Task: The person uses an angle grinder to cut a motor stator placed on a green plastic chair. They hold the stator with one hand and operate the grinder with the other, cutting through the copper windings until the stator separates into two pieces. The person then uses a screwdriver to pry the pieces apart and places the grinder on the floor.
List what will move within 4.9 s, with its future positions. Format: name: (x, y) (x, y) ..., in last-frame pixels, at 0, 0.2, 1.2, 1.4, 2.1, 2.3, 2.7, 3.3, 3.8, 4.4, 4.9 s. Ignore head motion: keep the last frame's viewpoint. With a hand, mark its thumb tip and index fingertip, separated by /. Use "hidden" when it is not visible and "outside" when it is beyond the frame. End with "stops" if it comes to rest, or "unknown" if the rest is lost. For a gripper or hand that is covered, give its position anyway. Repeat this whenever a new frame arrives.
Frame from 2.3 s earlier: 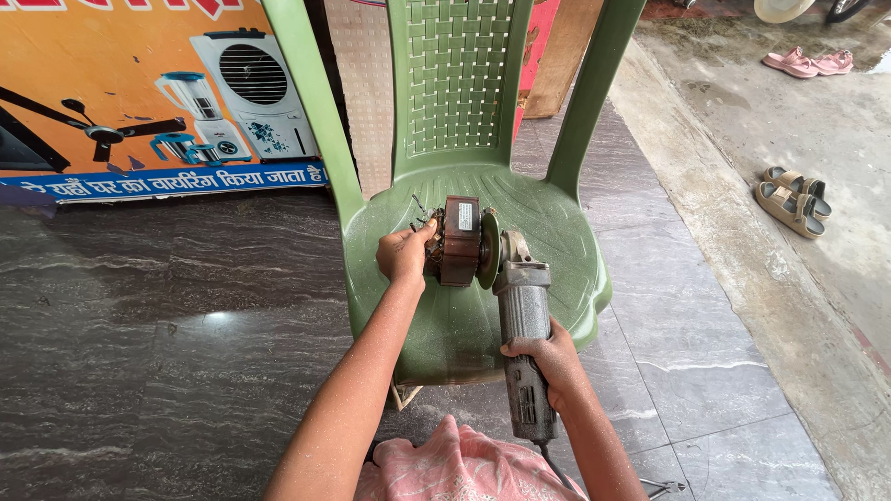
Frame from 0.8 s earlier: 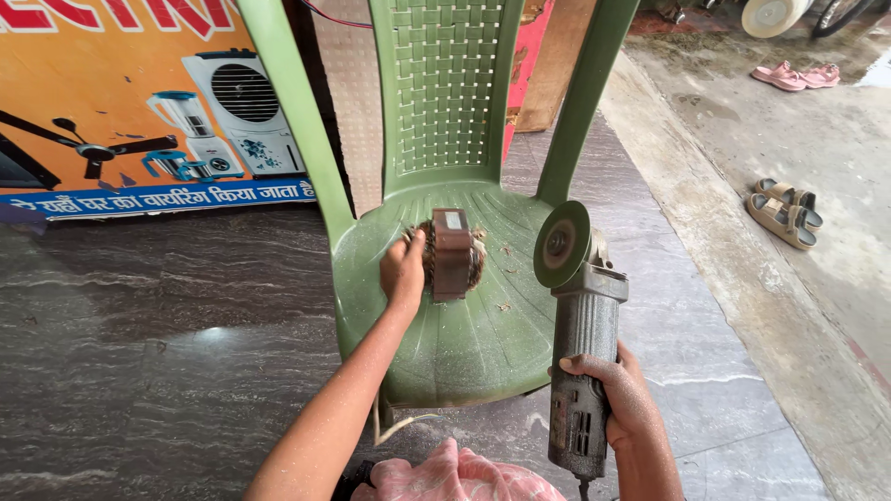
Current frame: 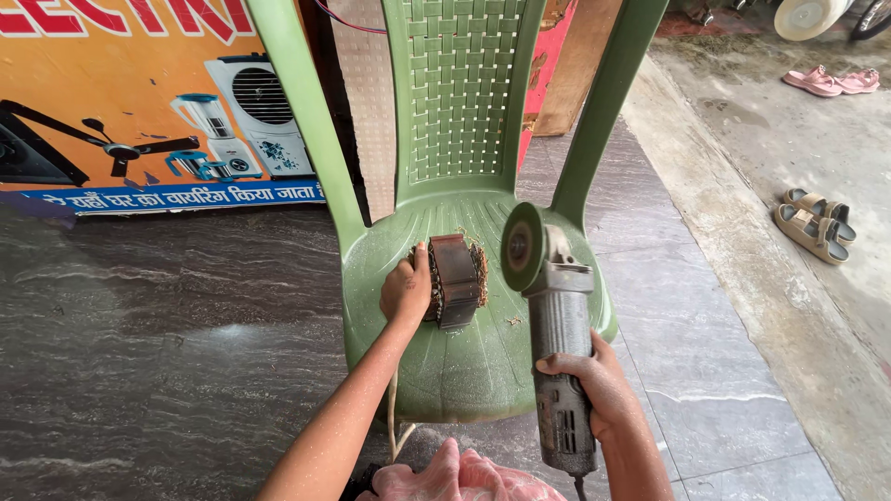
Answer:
brown motor stator with copper windings: (454, 280) (454, 283) (454, 281) (453, 281) (454, 279) (453, 278) (450, 277) (425, 290) (396, 285) stops
grey angle grinder with green disc: (560, 334) (555, 339) (541, 328) (541, 328) (536, 328) (552, 324) (563, 318) (596, 346) (636, 369) (598, 404) (557, 442)
left hand: (421, 247)/(417, 271) (424, 248)/(396, 256) (437, 265)/(425, 287) (437, 265)/(427, 284) (439, 263)/(427, 283) (437, 263)/(425, 283) (431, 260)/(430, 285) (384, 266)/(398, 267) (369, 258)/(383, 253) (373, 264)/(383, 263) (377, 256)/(388, 256)
right hand: (547, 363)/(561, 333) (542, 369)/(553, 330) (529, 353)/(541, 318) (528, 353)/(540, 320) (525, 354)/(537, 319) (538, 345)/(550, 320) (550, 339)/(561, 316) (581, 364)/(588, 346) (620, 379)/(624, 367) (595, 433)/(596, 405) (558, 473)/(570, 437)

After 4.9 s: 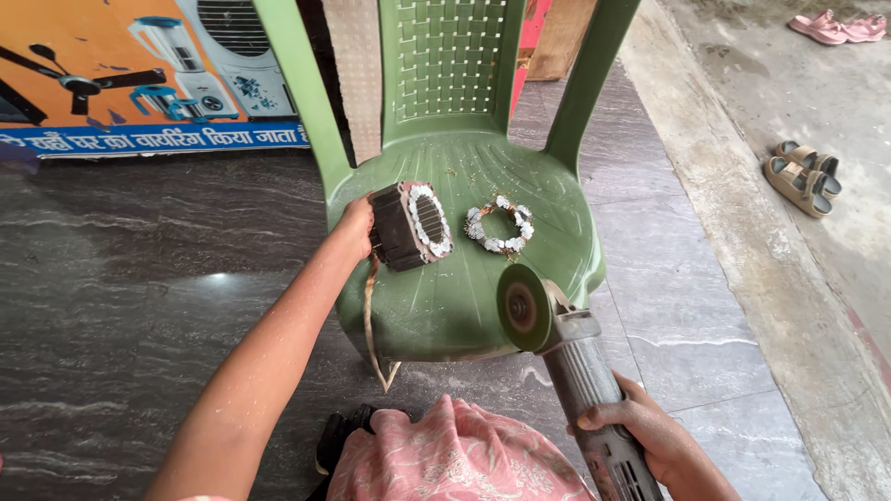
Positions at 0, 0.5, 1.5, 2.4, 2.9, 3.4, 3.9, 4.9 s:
brown motor stator with copper windings: (408, 225) (412, 234) (425, 257) stops
grey angle grinder with green disc: (582, 383) (594, 331) (535, 215) (573, 244) (596, 250) (587, 272) stops
left hand: (383, 191)/(395, 191) (373, 205)/(390, 195) (411, 214)/(423, 226) (420, 214)/(413, 235) (610, 333)/(566, 258) (563, 362)/(568, 278) (555, 345)/(600, 311) (564, 349)/(594, 317)
right hand: (587, 412)/(593, 378) (590, 354)/(595, 327) (533, 224)/(529, 220) (578, 251)/(551, 260) (603, 254)/(570, 250) (591, 277)/(562, 276) (593, 278)/(567, 265) (603, 269)/(560, 263)

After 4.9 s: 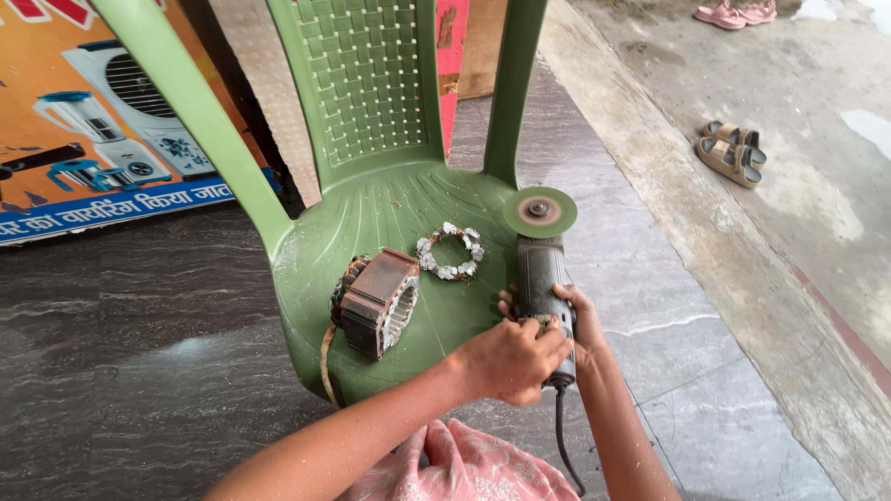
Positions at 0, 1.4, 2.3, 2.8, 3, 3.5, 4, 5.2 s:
grey angle grinder with green disc: (543, 289) (566, 273) (545, 264) (544, 263) (543, 264) (552, 263) (608, 300) (565, 369)
left hand: (529, 378)/(553, 342) (543, 368)/(582, 336) (531, 350)/(569, 317) (535, 351)/(573, 323) (533, 352)/(569, 323) (560, 350)/(587, 322) (590, 340)/(623, 312) (548, 309)/(556, 289)
right hand: (555, 288)/(514, 286) (578, 284)/(540, 269) (555, 265)/(524, 264) (555, 259)/(518, 266) (550, 258)/(521, 279) (554, 276)/(554, 290) (623, 302)/(608, 310) (565, 358)/(556, 365)

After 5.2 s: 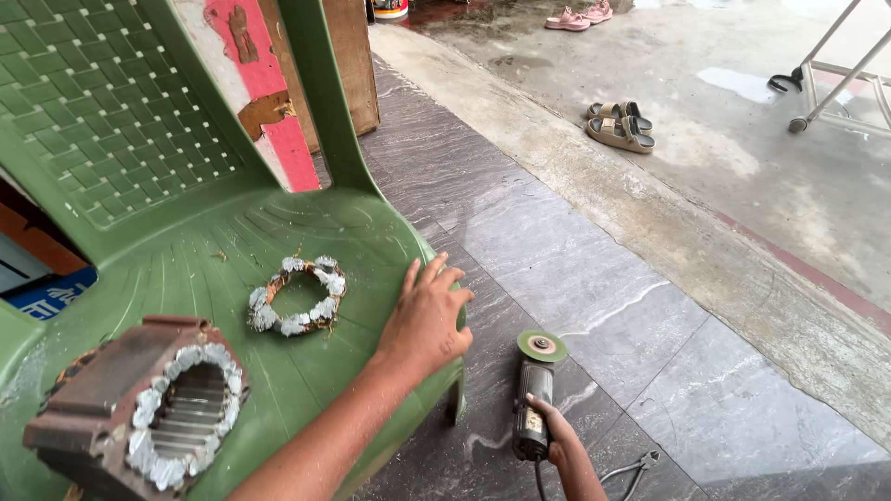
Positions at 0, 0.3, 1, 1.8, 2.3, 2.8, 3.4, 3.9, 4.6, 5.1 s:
brown motor stator with copper windings: (142, 406) (142, 406) (142, 406) (142, 406) (142, 406) (142, 406) (142, 406) (113, 423) (139, 405) (148, 447)
green-handled screwdriver: hidden hidden hidden hidden hidden (484, 215) (356, 280) (353, 292) (399, 302) (428, 338)
left hand: (462, 327)/(465, 299) (460, 323)/(465, 299) (452, 318)/(464, 297) (458, 391)/(443, 406) (464, 370)/(448, 395) (430, 353)/(445, 333) (319, 374)/(324, 343) (187, 331)/(93, 261) (182, 371)/(188, 290) (188, 414)/(203, 327)
right hand: (521, 381)/(516, 394) (538, 402)/(546, 419) (543, 421)/(548, 407) (452, 382)/(456, 377) (445, 373)/(451, 366) (466, 210)/(478, 206) (337, 269)/(354, 249) (358, 294)/(357, 273) (413, 322)/(418, 303) (441, 352)/(447, 338)

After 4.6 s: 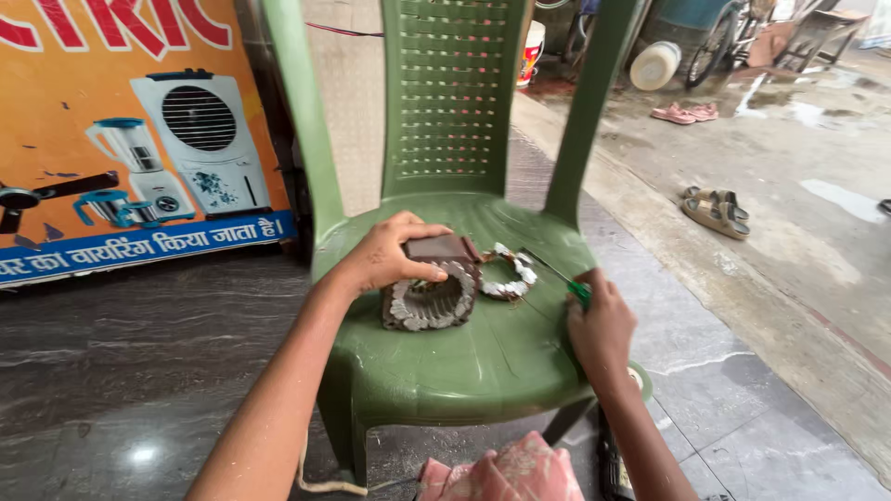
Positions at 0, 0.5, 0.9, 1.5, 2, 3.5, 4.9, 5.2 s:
brown motor stator with copper windings: (430, 284) (443, 304) (442, 301) (444, 305) (445, 303) (460, 359) (455, 355) (480, 373)
green-handled screwdriver: (565, 280) (601, 306) (602, 312) (628, 303) (593, 278) (552, 378) (530, 374) (543, 381)
left hand: (441, 277)/(447, 230) (450, 300)/(459, 253) (457, 275)/(450, 249) (461, 293)/(454, 257) (465, 291)/(455, 249) (426, 333)/(419, 307) (412, 328)/(422, 284) (415, 351)/(423, 292)
right hand: (573, 296)/(580, 283) (600, 316)/(607, 307) (600, 327)/(606, 315) (634, 317)/(642, 304) (610, 280)/(630, 272) (490, 405)/(514, 313) (476, 418)/(499, 308) (498, 425)/(529, 327)

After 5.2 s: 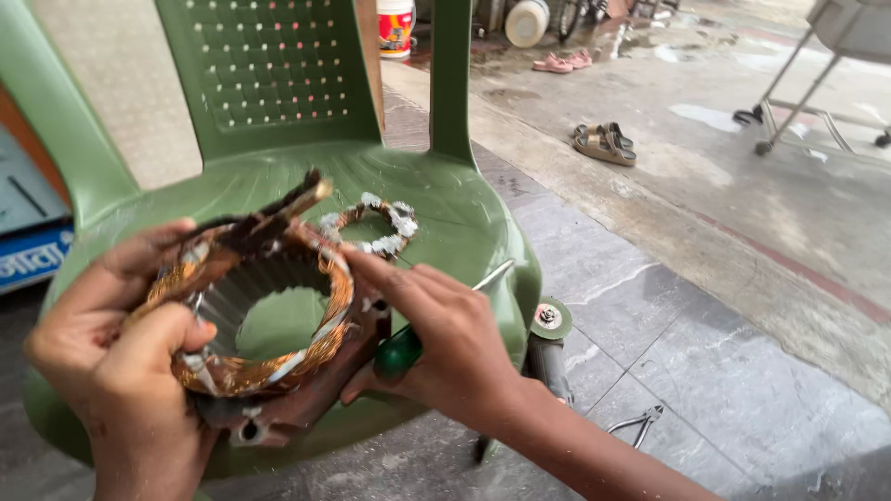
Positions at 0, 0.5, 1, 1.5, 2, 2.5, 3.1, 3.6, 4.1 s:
brown motor stator with copper windings: (271, 327) (582, 360) (588, 485) outside (540, 498) (551, 489) (554, 479) (561, 485) (561, 485)
grey angle grinder with green disc: (548, 355) (548, 355) (548, 355) (548, 355) (555, 371) (612, 410) outside outside outside
green-handled screwdriver: (425, 331) (681, 402) outside outside outside outside outside outside outside
metal cutting pliers: (638, 426) (638, 426) (638, 426) (638, 426) (638, 426) (700, 455) (780, 473) stops
left hand: (181, 323)/(185, 237) (529, 323)/(544, 259) (560, 446)/(572, 422) (498, 471)/(508, 450) (516, 450)/(526, 448) (523, 443)/(533, 437) (531, 432)/(535, 423) (516, 433)/(524, 432) outside
right hand: (348, 398)/(353, 250) (575, 389)/(633, 286) outside/(622, 451) outside/(556, 491) (634, 494)/(645, 491) outside outside outside outside

